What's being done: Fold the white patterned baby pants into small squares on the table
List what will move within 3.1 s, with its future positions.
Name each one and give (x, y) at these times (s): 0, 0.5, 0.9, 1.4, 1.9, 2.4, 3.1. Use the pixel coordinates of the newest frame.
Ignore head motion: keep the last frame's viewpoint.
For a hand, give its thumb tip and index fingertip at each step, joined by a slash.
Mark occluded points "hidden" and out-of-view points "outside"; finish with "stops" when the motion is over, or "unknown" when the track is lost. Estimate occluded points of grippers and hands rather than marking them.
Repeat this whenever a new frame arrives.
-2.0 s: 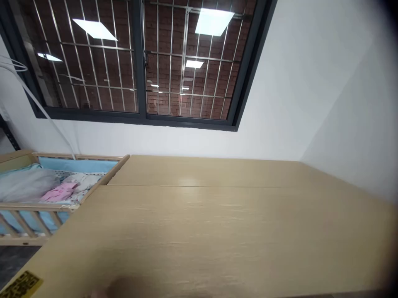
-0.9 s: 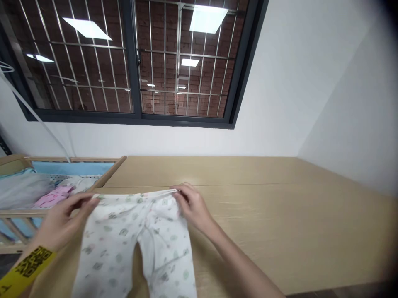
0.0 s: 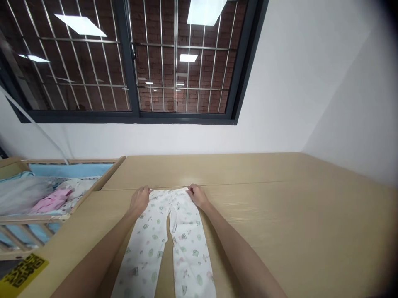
white patterned baby pants: (165, 232) (168, 226) (172, 224) (172, 222) (183, 219) (175, 219) (165, 228)
left hand: (149, 191)/(149, 193) (154, 188)/(151, 188) (177, 197)/(177, 199) (227, 284)/(215, 284) (243, 282)/(242, 281) (201, 256)/(196, 275) (137, 259)/(136, 272)
right hand: (188, 191)/(189, 192) (188, 187)/(192, 187) (188, 184)/(190, 186) (188, 188)/(190, 189) (202, 186)/(204, 187) (199, 178)/(202, 177) (172, 178)/(175, 176)

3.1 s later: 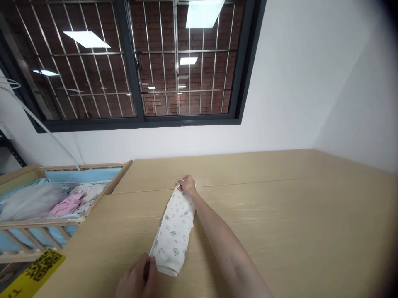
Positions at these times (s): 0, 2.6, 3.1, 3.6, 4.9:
white patterned baby pants: (175, 229) (184, 230) (185, 238) (186, 241) (185, 216)
right hand: (179, 180)/(182, 178) (181, 194)/(177, 186) outside/(188, 293) (205, 289)/(192, 283) (170, 245)/(159, 231)

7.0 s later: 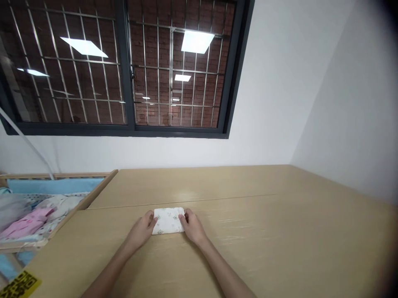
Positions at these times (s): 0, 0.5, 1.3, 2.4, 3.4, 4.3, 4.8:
white patterned baby pants: (169, 220) (169, 217) (170, 220) (173, 223) (169, 228) stops
left hand: (157, 217)/(156, 221) (174, 224)/(171, 208) (172, 232)/(161, 213) (164, 223)/(161, 215) (188, 263)/(186, 243) (170, 237)/(169, 240) (162, 232)/(156, 237)
right hand: (181, 214)/(181, 217) (165, 233)/(164, 211) (173, 231)/(178, 211) (182, 210)/(186, 205) (166, 243)/(156, 234) (179, 213)/(179, 202) (176, 219)/(175, 215)

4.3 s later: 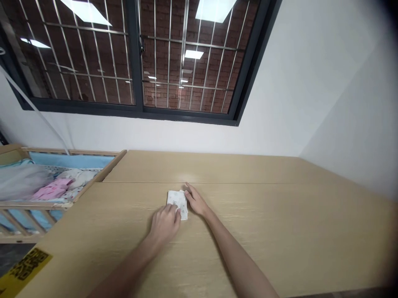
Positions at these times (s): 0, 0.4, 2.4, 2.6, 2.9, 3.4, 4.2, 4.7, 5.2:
white patterned baby pants: (177, 204) (177, 205) hidden hidden (104, 296) (141, 238) (166, 236) (168, 227) (172, 218)
left hand: (177, 210)/(177, 213) (170, 206)/(165, 210) unknown
right hand: (186, 192)/(186, 182) (183, 197)/(182, 194) unknown

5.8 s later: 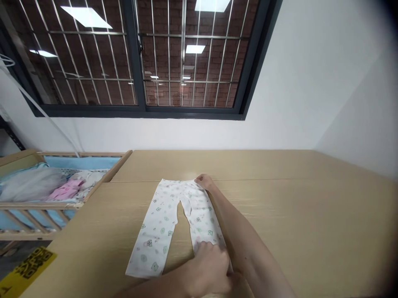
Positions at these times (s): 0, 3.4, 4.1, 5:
white patterned baby pants: (177, 217) (171, 228) (177, 227) (176, 223)
right hand: (196, 180)/(196, 182) (164, 200)/(161, 190) (174, 191)/(170, 182) (191, 272)/(185, 273)

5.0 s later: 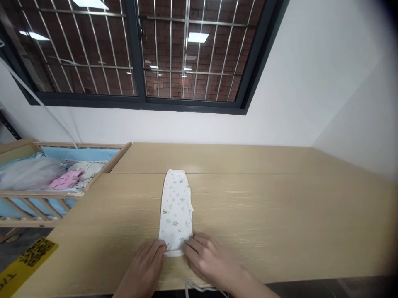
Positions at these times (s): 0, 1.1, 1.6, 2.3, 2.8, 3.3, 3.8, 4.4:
white patterned baby pants: (176, 213) (179, 196) (182, 196) (179, 196) (180, 199) (181, 196) (180, 194) (179, 192)
left hand: (160, 258)/(169, 254) (175, 173)/(175, 177) (179, 207)/(178, 199) (180, 232)/(178, 214) (178, 231)/(178, 213) (168, 218)/(171, 212) (169, 206)/(171, 207) (172, 198)/(174, 194)
right hand: (190, 257)/(184, 257) (189, 177)/(186, 178) (182, 179)/(179, 173) (167, 200)/(163, 190) (174, 183)/(172, 175) (195, 182)/(192, 183) (188, 223)/(181, 201) (188, 192)/(185, 192)

